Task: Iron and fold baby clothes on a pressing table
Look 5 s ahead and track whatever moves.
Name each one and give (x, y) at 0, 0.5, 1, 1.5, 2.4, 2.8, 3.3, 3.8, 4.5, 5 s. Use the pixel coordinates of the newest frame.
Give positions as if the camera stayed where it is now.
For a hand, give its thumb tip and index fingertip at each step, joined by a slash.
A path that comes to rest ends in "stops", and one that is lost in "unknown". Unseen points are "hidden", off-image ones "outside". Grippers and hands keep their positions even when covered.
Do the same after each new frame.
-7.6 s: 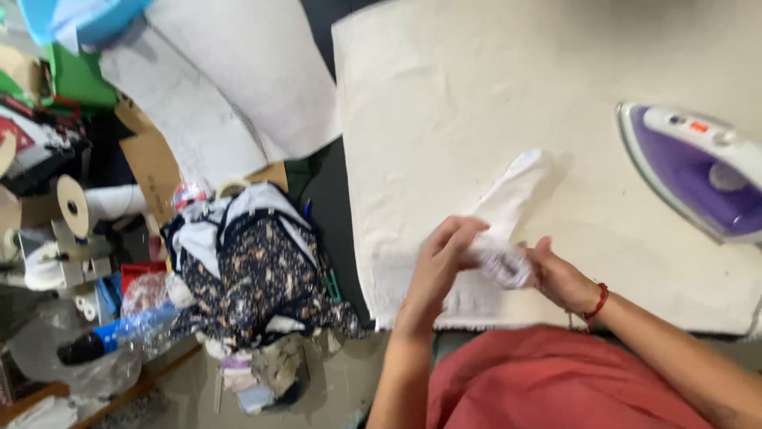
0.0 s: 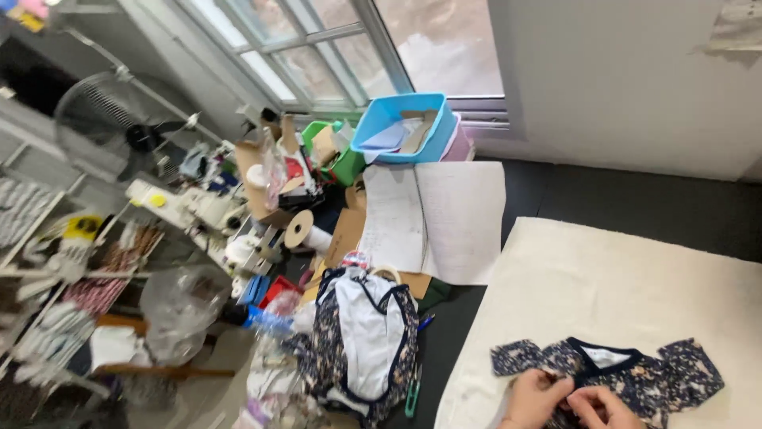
navy animal-print baby bodysuit: (613, 393) (595, 393) (589, 399) (583, 396) (591, 401) (583, 405) (571, 394) (554, 363) (557, 368) (576, 392)
purple and white iron: hidden outside outside outside outside outside outside (574, 394) (592, 385) outside
left hand: (570, 381)/(565, 387) (573, 383)/(569, 386) (567, 375)/(558, 378) (540, 356)/(530, 356) (548, 346)/(553, 331) outside (555, 326)/(545, 316) (542, 308)/(535, 310) (545, 305)/(538, 306) (542, 342)/(537, 326)
right hand: (572, 396)/(571, 399) (565, 396)/(581, 397) (571, 387)/(570, 385) (663, 427)/outside (700, 415)/(754, 399) unknown

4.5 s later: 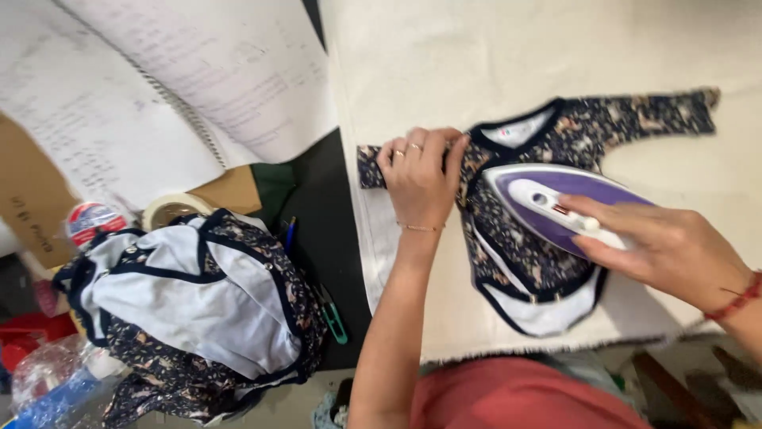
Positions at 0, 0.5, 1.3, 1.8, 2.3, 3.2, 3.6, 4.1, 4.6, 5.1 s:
navy animal-print baby bodysuit: (526, 220) (544, 223) (547, 212) (542, 204) (530, 199) (535, 202) (545, 218) (542, 220) (562, 182) (551, 226)
purple and white iron: (574, 212) (675, 249) (732, 205) stops
left hand: (463, 129)/(451, 135) (473, 181)/(461, 167) (552, 314)/(541, 313) (534, 305)/(532, 305) (529, 299)/(525, 297) (508, 302)/(503, 298) (439, 170)/(428, 145) (391, 213)/(376, 208) (393, 364)/(413, 380) (565, 312)/(586, 306)
right hand: (583, 255)/(562, 212) (690, 283)/(666, 231) (573, 319)/(573, 313) (561, 298)/(565, 296) (553, 286)/(569, 274) (527, 294)/(536, 285) (630, 170)/(631, 169) (687, 94)/(719, 76) (730, 220)/(720, 209) (715, 283)/(714, 283)

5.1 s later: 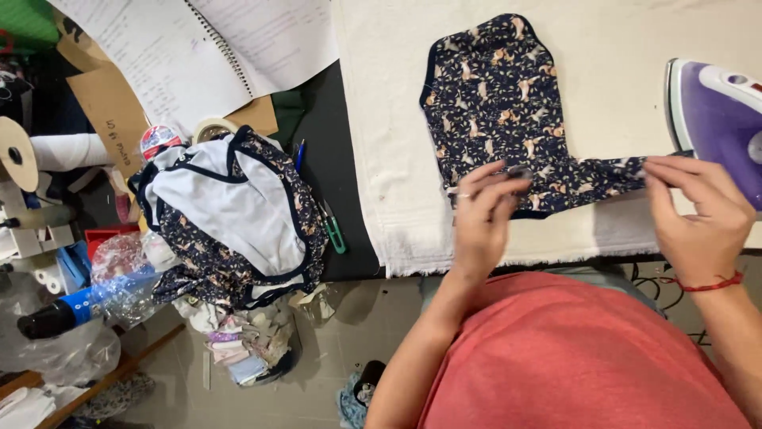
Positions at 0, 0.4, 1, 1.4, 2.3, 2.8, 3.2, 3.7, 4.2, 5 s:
navy animal-print baby bodysuit: (498, 119) (504, 118) (497, 107) (498, 110) (496, 110) (498, 120) (495, 142) (499, 139) (501, 139) (495, 137)
left hand: (511, 197)/(523, 183) (463, 206)/(468, 197) (493, 183)/(494, 176) (455, 163)/(429, 128) (436, 71)/(426, 79) (472, 96)/(455, 76) (414, 122)/(443, 97) (444, 136)/(450, 113) (449, 125)/(441, 118) (436, 180)/(481, 158)
right hand: (651, 166)/(647, 164) (503, 243)/(482, 244) (532, 206)/(521, 185) (565, 159)/(571, 112) (509, 56)/(528, 48) (529, 69)/(534, 55) (554, 123)/(513, 119) (560, 114)/(513, 107) (557, 99)/(531, 60) (566, 172)/(544, 151)

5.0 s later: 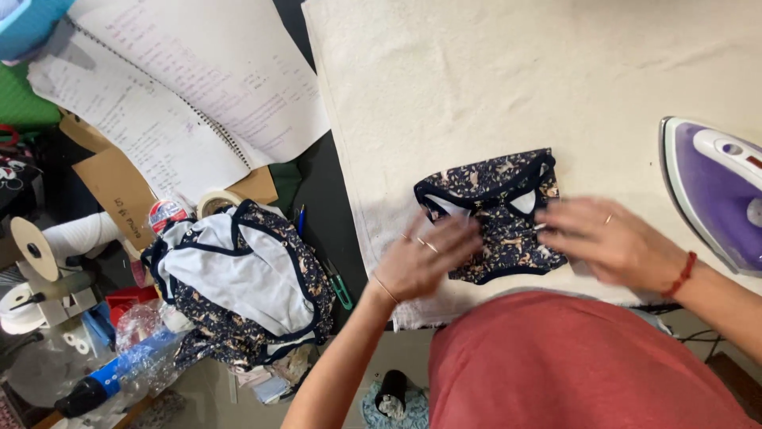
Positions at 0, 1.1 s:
navy animal-print baby bodysuit: (494, 217) (488, 192)
left hand: (440, 254)/(482, 239) (467, 190)/(464, 160)
right hand: (567, 252)/(543, 236) (520, 180)/(514, 147)

